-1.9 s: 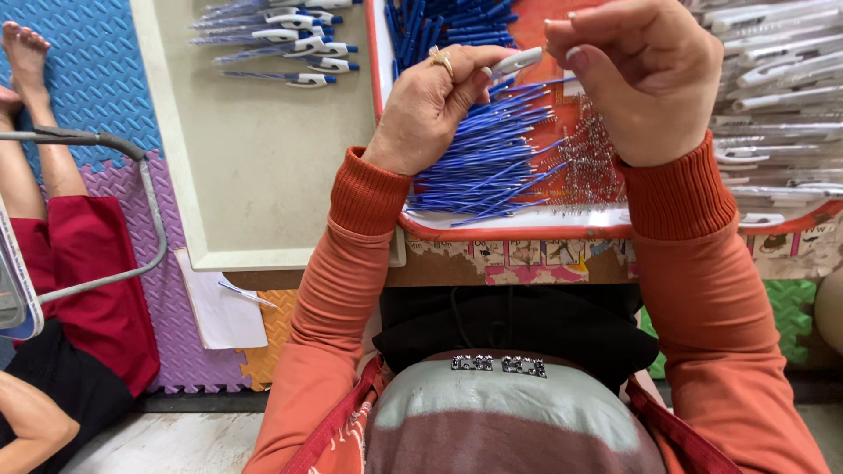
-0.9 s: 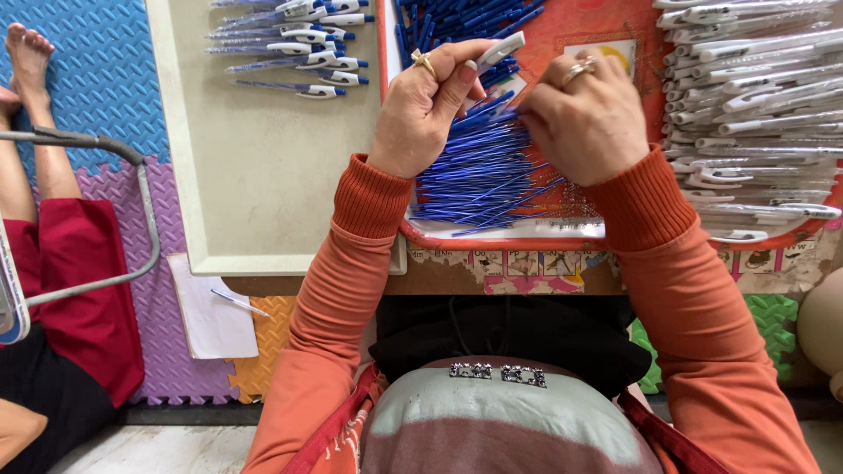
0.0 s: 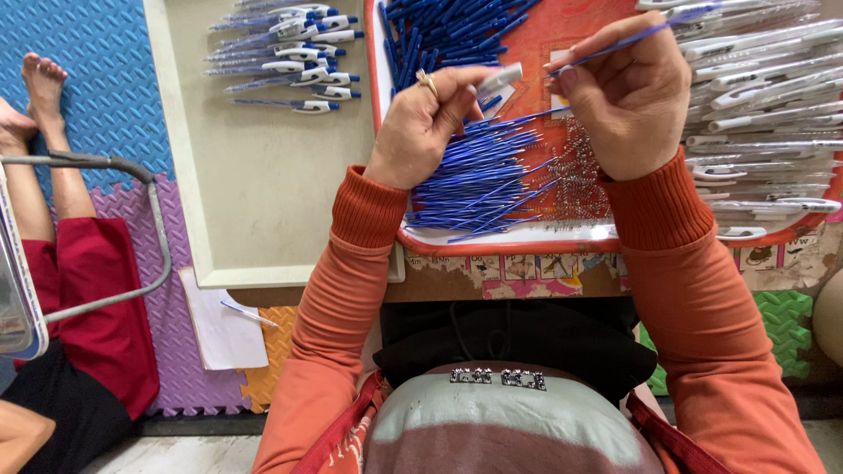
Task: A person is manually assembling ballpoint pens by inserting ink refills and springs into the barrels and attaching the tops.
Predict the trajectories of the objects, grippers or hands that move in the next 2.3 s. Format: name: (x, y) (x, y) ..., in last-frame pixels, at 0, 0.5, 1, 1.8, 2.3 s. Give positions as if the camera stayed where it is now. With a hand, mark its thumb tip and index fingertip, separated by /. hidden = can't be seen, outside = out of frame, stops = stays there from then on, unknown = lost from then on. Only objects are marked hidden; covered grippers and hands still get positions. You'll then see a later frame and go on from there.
white and clear pen barrel: (494, 83) (500, 86) (500, 91) (461, 46) (497, 82)
thin blue ink refill: (632, 39) (614, 50) (535, 79) (533, 72) (532, 67)
dark blue pen top plunger: hidden hidden hidden (474, 108) (598, 51)
left hand: (469, 91)/(493, 69) (476, 97)/(500, 76) (475, 96)/(499, 77) (441, 71)/(455, 40) (473, 95)/(497, 71)
right hand: (561, 65)/(578, 53) (555, 66)/(562, 60) (587, 68)/(549, 33) (506, 112)/(506, 106) (575, 59)/(592, 50)

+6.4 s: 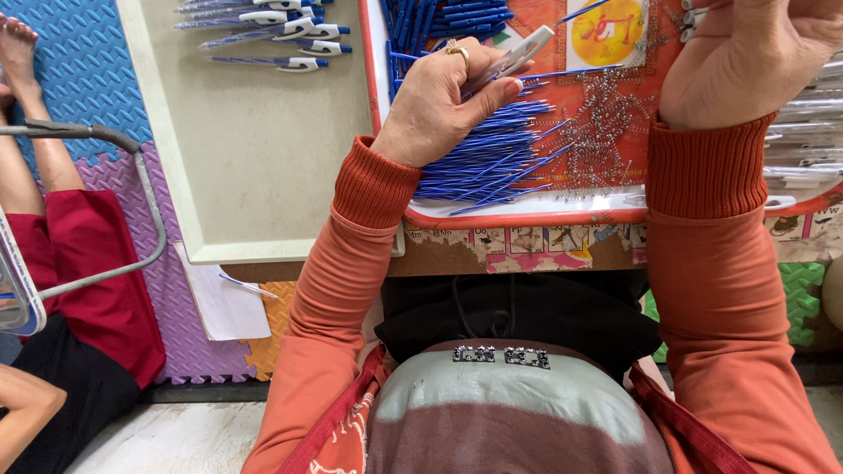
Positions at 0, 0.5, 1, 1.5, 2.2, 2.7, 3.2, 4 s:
dark blue pen top plunger: hidden hidden hidden (589, 20) (585, 20) (567, 29) hidden hidden
left hand: (518, 86)/(523, 71) (522, 91)/(515, 87) (492, 61)/(520, 56) (494, 73)/(515, 66) (496, 73)/(519, 72) (494, 69)/(516, 81) (492, 72)/(513, 88) (490, 67)/(513, 87)

